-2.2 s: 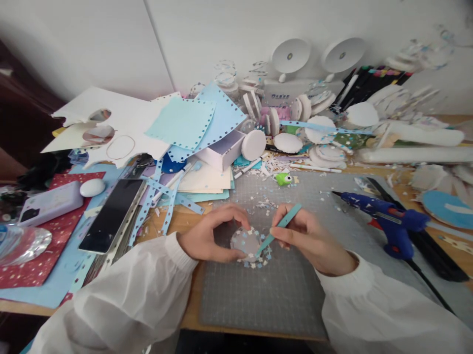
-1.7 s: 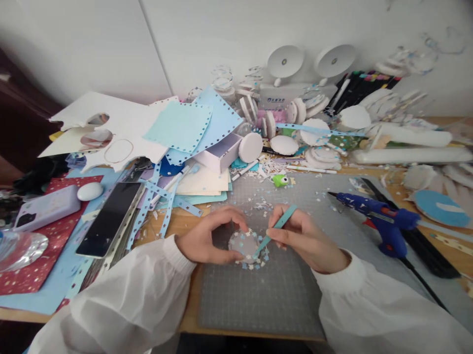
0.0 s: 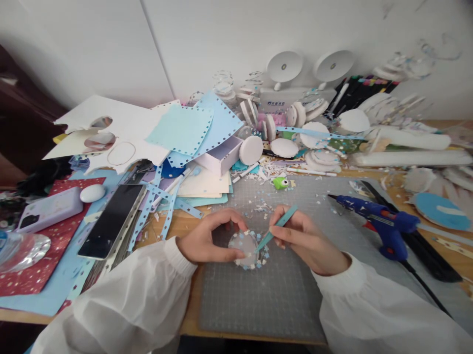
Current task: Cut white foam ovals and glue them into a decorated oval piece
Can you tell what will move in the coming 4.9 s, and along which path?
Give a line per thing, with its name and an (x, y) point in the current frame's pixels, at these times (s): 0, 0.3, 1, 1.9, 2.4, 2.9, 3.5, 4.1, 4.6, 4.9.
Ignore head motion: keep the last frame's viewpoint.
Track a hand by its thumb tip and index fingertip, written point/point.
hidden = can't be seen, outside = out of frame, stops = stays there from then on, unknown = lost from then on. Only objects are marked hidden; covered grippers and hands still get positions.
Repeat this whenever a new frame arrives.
teal tweezers: (276, 228) (277, 228) (280, 229) (287, 228) (286, 226) (282, 225) (285, 215) (290, 212) (283, 225) (278, 229)
small foam disc with dotted rim: (247, 248) (246, 248) (244, 247) (244, 242) (248, 239) stops
left hand: (246, 259)/(246, 233) (246, 259)/(246, 234) (245, 255)/(245, 232) (241, 237)/(244, 220) (244, 249)/(252, 241) (240, 249)/(251, 246) (240, 251)/(254, 247) (240, 250)/(257, 245) (241, 241)/(248, 234) (240, 239)/(243, 235)
right hand: (271, 227)/(276, 228) (270, 228)/(276, 230) (271, 233)/(277, 233) (275, 233)/(281, 229) (275, 230)/(280, 227) (272, 225)/(275, 225) (283, 211)/(287, 217) (292, 206)/(295, 212) (277, 232)/(281, 226) (271, 237)/(277, 231)

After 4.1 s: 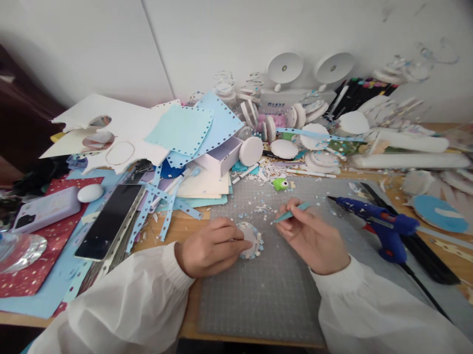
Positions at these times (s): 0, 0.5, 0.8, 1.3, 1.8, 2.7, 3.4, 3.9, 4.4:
teal tweezers: (290, 213) (283, 227) (278, 231) (280, 231) (278, 240) hidden hidden hidden (336, 201)
plain white foam oval: (251, 151) (251, 151) (251, 151) (251, 151) (251, 151) (251, 151) (251, 151) (258, 152) (241, 228)
left hand: (239, 252)/(257, 247) (241, 243)/(248, 236) (240, 241)/(243, 237) (240, 238)/(243, 234) (237, 235)/(240, 232) (216, 222)/(213, 236) (224, 221)/(236, 208) (264, 145)/(260, 139) (214, 252)/(232, 265)
right hand: (293, 208)/(296, 214) (277, 234)/(281, 228) (271, 239)/(277, 233) (270, 240)/(276, 232) (265, 247)/(272, 240) (328, 189)/(326, 199) (313, 206)/(316, 215) (312, 197)/(312, 204) (326, 196)/(319, 193)

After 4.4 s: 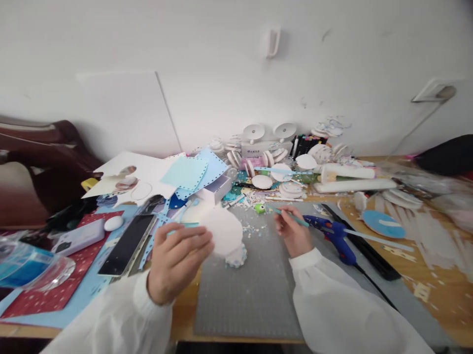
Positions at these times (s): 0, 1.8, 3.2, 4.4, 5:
teal tweezers: (290, 215) hidden (270, 220) stops
plain white foam oval: (222, 231) hidden (241, 281) stops
foam disc stack with blue and white dots: hidden (245, 146) (225, 263) hidden hidden
right hand: (281, 212)/(281, 211) (244, 150)/(244, 149) (276, 238)/(271, 240) (260, 226)/(254, 227) (253, 217)/(268, 189)

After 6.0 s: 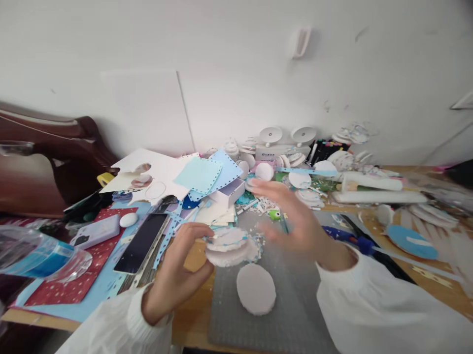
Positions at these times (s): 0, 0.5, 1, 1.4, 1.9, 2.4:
thick white foam oval: (228, 254) (241, 242) (245, 248) (246, 253) stops
thin decorated foam oval: (228, 238) (249, 237) (253, 244) (255, 249) stops
left hand: (206, 257)/(216, 239) (235, 243)/(238, 222) (258, 276)/(242, 223) (258, 278)/(245, 227) (254, 278)/(246, 230) (252, 280)/(245, 231)
right hand: (260, 219)/(256, 187) (256, 259)/(258, 242) (257, 271)/(263, 259) (259, 268)/(255, 245) (259, 271)/(255, 257) (259, 272)/(256, 259)

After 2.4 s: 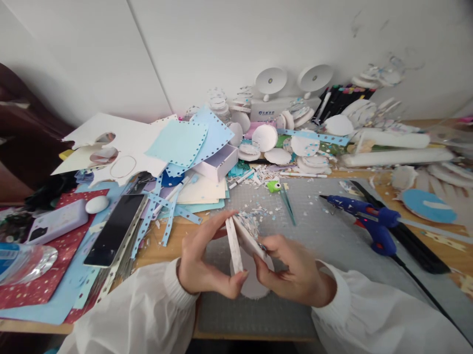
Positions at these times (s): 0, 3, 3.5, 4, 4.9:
thick white foam oval: (234, 246) (216, 243) (226, 258) (230, 264) (237, 271)
thin decorated foam oval: (250, 239) (224, 229) (236, 248) (242, 255) (247, 261)
long black craft knife: (404, 234) hidden hidden (298, 337) (298, 323)
left hand: (245, 273)/(235, 214) (211, 253)/(224, 217) (228, 286)/(234, 225) (240, 304)/(242, 235) (254, 311)/(245, 244)

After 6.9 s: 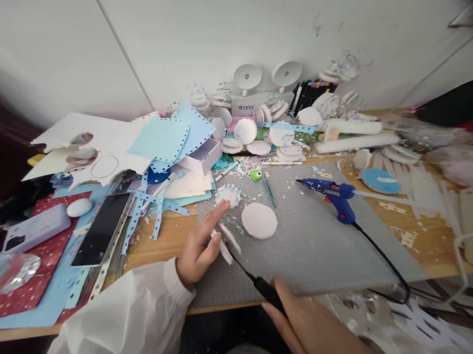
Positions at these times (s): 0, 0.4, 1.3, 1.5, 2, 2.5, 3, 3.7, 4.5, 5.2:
thick white foam oval: (222, 248) (217, 244) (209, 241) (213, 245) (220, 228) (218, 232) (209, 225) (189, 218) (200, 225) (211, 241)
thin decorated foam oval: (231, 238) (223, 233) (219, 236) (224, 243) (231, 224) (231, 228) (241, 220) (226, 241) (225, 234) hidden
long black craft knife: (273, 298) (266, 286) (311, 283) (314, 231) (312, 227) stops
left hand: (221, 236)/(230, 207) (209, 227)/(219, 205) (214, 234)/(216, 206) (226, 254)/(217, 219) (235, 247)/(226, 205) (229, 249)/(225, 204) (214, 235)/(218, 201) (172, 210)/(201, 192) (188, 205)/(224, 205) (217, 243)/(232, 213)
right hand: (270, 299)/(266, 299) (259, 286)/(259, 287) (301, 282)/(296, 280) (309, 237)/(314, 228) (233, 253)/(229, 226) (241, 242)/(223, 225) (251, 227)/(245, 222) (240, 249)/(223, 233) (238, 252)/(233, 229) (221, 242)/(221, 247)

